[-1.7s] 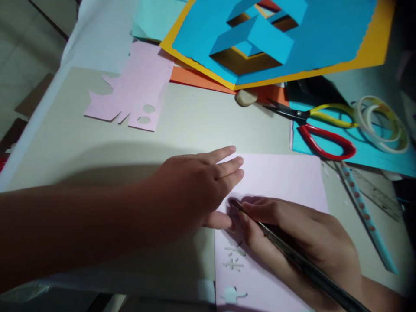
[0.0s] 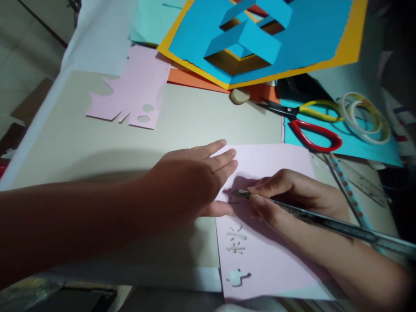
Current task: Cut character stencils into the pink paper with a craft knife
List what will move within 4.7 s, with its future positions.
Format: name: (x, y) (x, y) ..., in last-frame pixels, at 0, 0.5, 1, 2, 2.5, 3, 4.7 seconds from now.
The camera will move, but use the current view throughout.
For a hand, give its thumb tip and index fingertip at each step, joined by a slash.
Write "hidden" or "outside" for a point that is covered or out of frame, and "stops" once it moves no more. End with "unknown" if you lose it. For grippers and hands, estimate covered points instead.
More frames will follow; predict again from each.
metal craft knife: (315, 219) (335, 235) (313, 242) (297, 242) (292, 244) (290, 244) (277, 244)
pink paper sheet with cut-out characters: (272, 217) (277, 213) (279, 209) (279, 209) (280, 209) (280, 209) (277, 205)
left hand: (235, 204)/(233, 163) (228, 210)/(230, 165) (228, 208)/(230, 166) (230, 209)/(237, 172) (228, 210)/(234, 172) (228, 209)/(234, 171) (234, 197)/(237, 170)
right hand: (253, 195)/(256, 206) (256, 202)/(265, 215) (243, 204)/(250, 218) (240, 206)/(243, 212) (239, 207)/(240, 211) (241, 209)/(241, 211) (248, 224)/(253, 234)

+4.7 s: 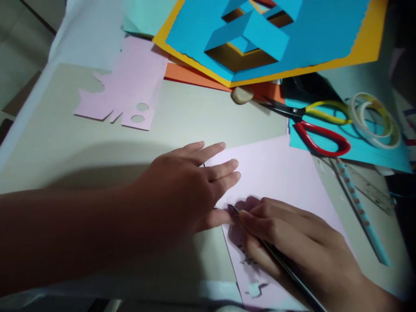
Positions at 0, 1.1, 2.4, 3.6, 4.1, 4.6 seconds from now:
metal craft knife: (281, 260) (292, 252) (281, 253) (282, 250) (285, 252) (286, 250)
left hand: (235, 205)/(238, 175) (228, 221)/(237, 177) (234, 220)/(237, 177) (229, 218)/(236, 178) (227, 217)/(237, 176) (226, 219)/(237, 176)
right hand: (249, 235)/(254, 247) (247, 225)/(251, 229) (247, 226)/(251, 235) (240, 231)/(242, 235) (235, 228)/(242, 233) (237, 227)/(244, 233)

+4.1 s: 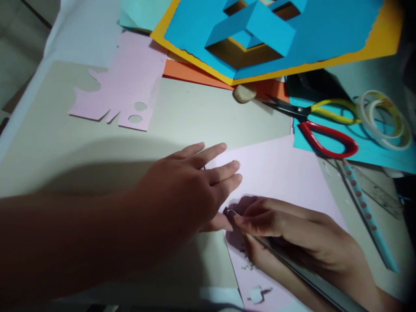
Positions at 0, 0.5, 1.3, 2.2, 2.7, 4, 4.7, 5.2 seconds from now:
metal craft knife: (289, 262) (290, 260) (291, 261) (296, 260) (295, 260) (293, 257) (300, 256) (297, 256)
left hand: (228, 221)/(239, 179) (227, 222)/(239, 179) (226, 223)/(240, 180) (226, 218)/(238, 179) (230, 220)/(239, 180) (227, 220)/(239, 180) (232, 217)/(238, 179) (236, 211)/(238, 178)
right hand: (237, 233)/(244, 240) (239, 232)/(246, 240) (238, 234)/(249, 244) (239, 237)/(249, 251) (241, 239)/(250, 250) (238, 229)/(248, 233) (240, 227)/(249, 236) (240, 230)/(245, 234)

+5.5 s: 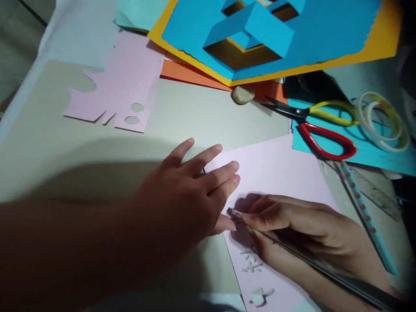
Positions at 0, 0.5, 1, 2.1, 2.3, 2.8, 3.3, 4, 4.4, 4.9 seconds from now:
right hand: (242, 230)/(253, 241) (239, 230)/(251, 241) (206, 255)/(227, 233) (241, 230)/(253, 242) (239, 224)/(250, 233) (242, 226)/(252, 236) (228, 239)/(245, 233) (222, 246)/(242, 238) (216, 246)/(234, 234) (243, 231)/(243, 237)

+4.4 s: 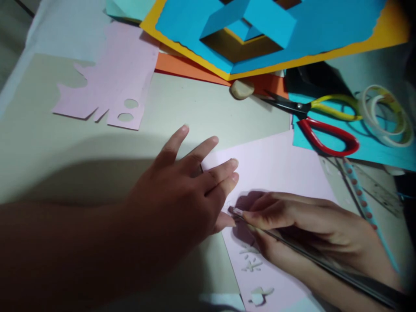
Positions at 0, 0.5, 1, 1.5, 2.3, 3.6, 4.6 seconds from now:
metal craft knife: (307, 256) (307, 255) (317, 264) (316, 261) (316, 262) (316, 265) (315, 261)
left hand: (236, 211)/(237, 177) (241, 214)/(236, 183) (236, 217)/(229, 202) (223, 207)/(222, 210) (213, 202)/(232, 213) (212, 195)/(221, 212) (224, 185)/(210, 213)
right hand: (215, 248)/(233, 234) (243, 231)/(242, 237) (241, 232)/(250, 241) (244, 231)/(253, 240) (242, 233)/(251, 243) (244, 232)/(264, 250) (244, 232)/(261, 243)

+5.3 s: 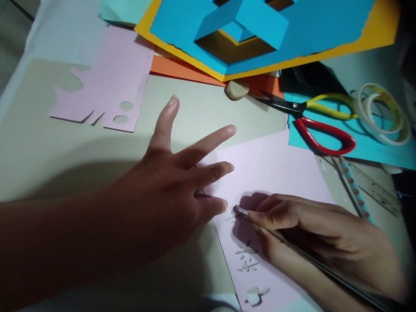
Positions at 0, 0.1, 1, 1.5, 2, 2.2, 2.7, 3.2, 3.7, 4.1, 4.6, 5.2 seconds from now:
metal craft knife: (302, 257) (302, 256) (317, 253) hidden (269, 295) (312, 279) (250, 153) (240, 161) (230, 167) (263, 159) hidden hidden
pink paper sheet with cut-out characters: (280, 215) (280, 215) (280, 214) (274, 220) (257, 230) (250, 211) (242, 217) (228, 222) (239, 238) (247, 234) hidden outside
left hand: (210, 186)/(211, 209) (208, 188)/(211, 209) (211, 197)/(234, 188) (213, 220)/(236, 166) (211, 184)/(231, 136) (214, 171)/(232, 139) (195, 141)/(191, 127) (187, 181)/(181, 163) (186, 183)/(179, 165) (190, 229)/(181, 201) unknown
right hand: (247, 227)/(254, 238) (247, 227)/(256, 239) (249, 227)/(250, 235) (331, 220)/(299, 203) (245, 250)/(259, 219) (248, 235)/(257, 187) (223, 154)/(220, 128) (214, 158)/(216, 131) (206, 168)/(206, 140) (237, 138)/(243, 109) unknown

